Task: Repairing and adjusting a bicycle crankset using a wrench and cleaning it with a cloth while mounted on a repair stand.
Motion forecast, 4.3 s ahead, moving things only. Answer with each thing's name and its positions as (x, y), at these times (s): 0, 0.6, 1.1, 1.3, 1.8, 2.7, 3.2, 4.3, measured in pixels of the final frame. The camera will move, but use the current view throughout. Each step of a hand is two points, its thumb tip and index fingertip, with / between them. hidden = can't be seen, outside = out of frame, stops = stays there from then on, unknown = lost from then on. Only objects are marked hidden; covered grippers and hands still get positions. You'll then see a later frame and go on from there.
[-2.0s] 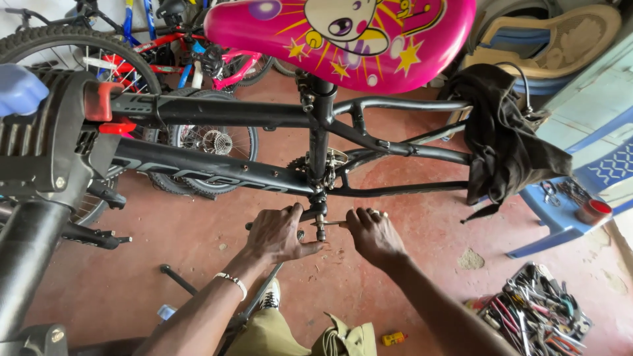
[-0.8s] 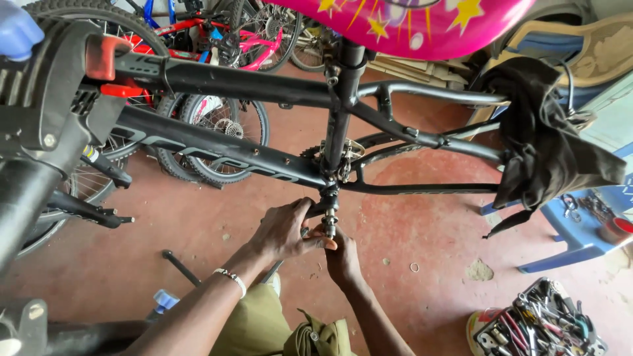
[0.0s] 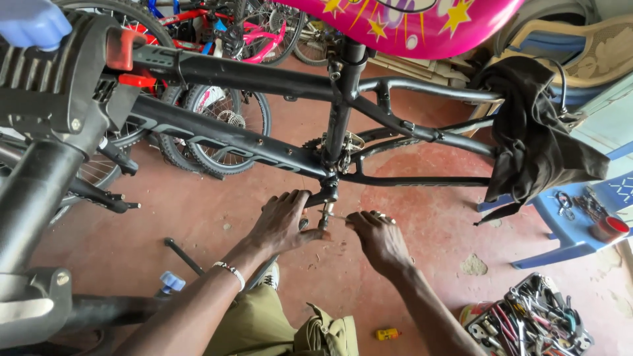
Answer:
T-shaped metal socket wrench: (334, 217) (338, 209) (341, 206) (344, 206) (343, 208) (326, 214) (334, 213) (343, 209)
left hand: (328, 235)/(309, 201) (327, 234)/(308, 194) (332, 234)/(306, 199) (331, 232)/(304, 205) (337, 233)/(302, 211) (328, 230)/(308, 215) (329, 238)/(310, 203) (330, 219)/(303, 202)
right hand: (348, 225)/(349, 224) (358, 212)/(357, 214) (367, 211)/(365, 210) (373, 213)/(370, 210) (358, 206)/(364, 214) (321, 211)/(312, 217) (334, 222)/(348, 228) (346, 211)/(363, 210)

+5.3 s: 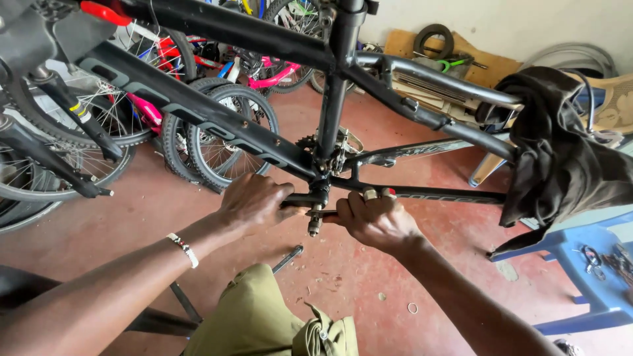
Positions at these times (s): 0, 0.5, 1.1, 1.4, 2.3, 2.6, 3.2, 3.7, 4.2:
T-shaped metal socket wrench: (326, 214) (320, 216) (320, 214) (315, 214) (313, 210) (324, 213) stops
left hand: (293, 213)/(280, 201) (299, 213)/(274, 212) (307, 210)/(283, 212) (308, 215)/(283, 216) (288, 217)/(275, 205) (305, 215)/(281, 207) (300, 228)/(281, 210) (287, 203)/(281, 202) (301, 205)/(280, 202)
right hand: (335, 214)/(355, 215) (316, 222)/(343, 226) (319, 217)/(326, 231) (317, 217)/(320, 229) (347, 212)/(323, 204) (331, 214)/(343, 224) (319, 210)/(342, 222) (320, 215)/(338, 228) (323, 213)/(326, 212)

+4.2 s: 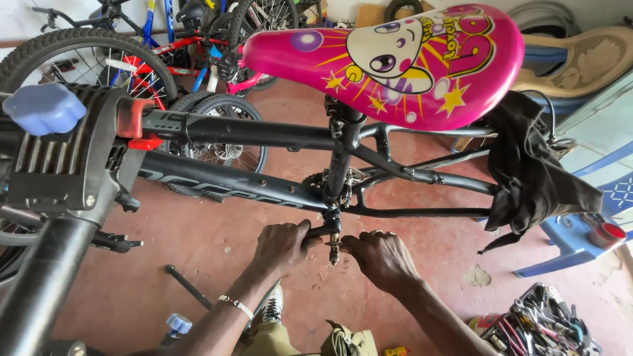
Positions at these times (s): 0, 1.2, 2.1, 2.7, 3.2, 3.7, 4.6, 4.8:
T-shaped metal socket wrench: (339, 244) (338, 255) (343, 252) (339, 244) (341, 245) (351, 245) (361, 255) (354, 254)
black bicycle crank arm: (315, 231) (314, 230) (319, 229) (315, 227) (312, 233) (316, 231) (336, 217) (338, 220)
left hand: (322, 239)/(303, 238) (322, 249)/(298, 240) (301, 234)/(297, 233) (295, 230)/(293, 238) (301, 235)/(288, 244) (312, 239)/(299, 241) (340, 229)/(329, 218) (358, 221)/(339, 216)
right hand: (343, 247)/(345, 244) (347, 247)/(359, 250) (340, 256)/(358, 253) (352, 245)/(358, 245) (350, 245)/(357, 247) (347, 249)/(362, 249) (347, 263)/(350, 242) (339, 265)/(344, 241)

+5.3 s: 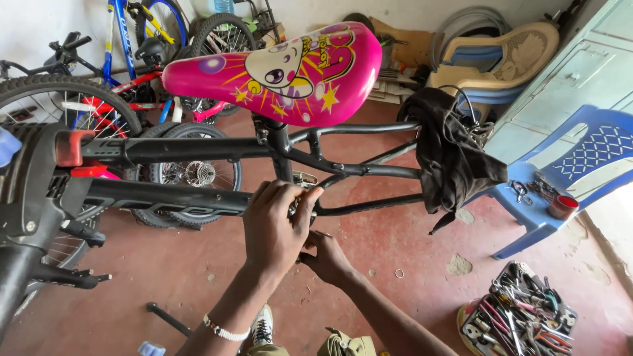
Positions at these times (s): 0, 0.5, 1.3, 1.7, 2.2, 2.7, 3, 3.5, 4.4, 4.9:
T-shaped metal socket wrench: (297, 270) (295, 299) (295, 299) (295, 299) (295, 299) hidden hidden hidden hidden hidden
black bicycle crank arm: (301, 223) (314, 227) stops
black cloth: (450, 156) (450, 156) (436, 163) (444, 217) (574, 119) (300, 277) (270, 219) (274, 212) (96, 215) (186, 200)
left hand: (320, 191)/(307, 200) (270, 182)/(290, 200) (460, 203)/(447, 200) (438, 272)/(444, 272) (407, 266)/(412, 268) (297, 238)/(316, 251) (278, 230)/(297, 233) (274, 239)/(283, 231) (106, 230)/(135, 207) (180, 210)/(184, 233)
right hand: (299, 254)/(300, 245) (310, 243)/(306, 242) (430, 225)/(419, 241) (480, 233)/(443, 223) (558, 145)/(555, 158) (308, 258)/(302, 259) (281, 241)/(292, 225) (285, 237)/(288, 226) (131, 233)/(120, 193) (200, 220)/(206, 189)

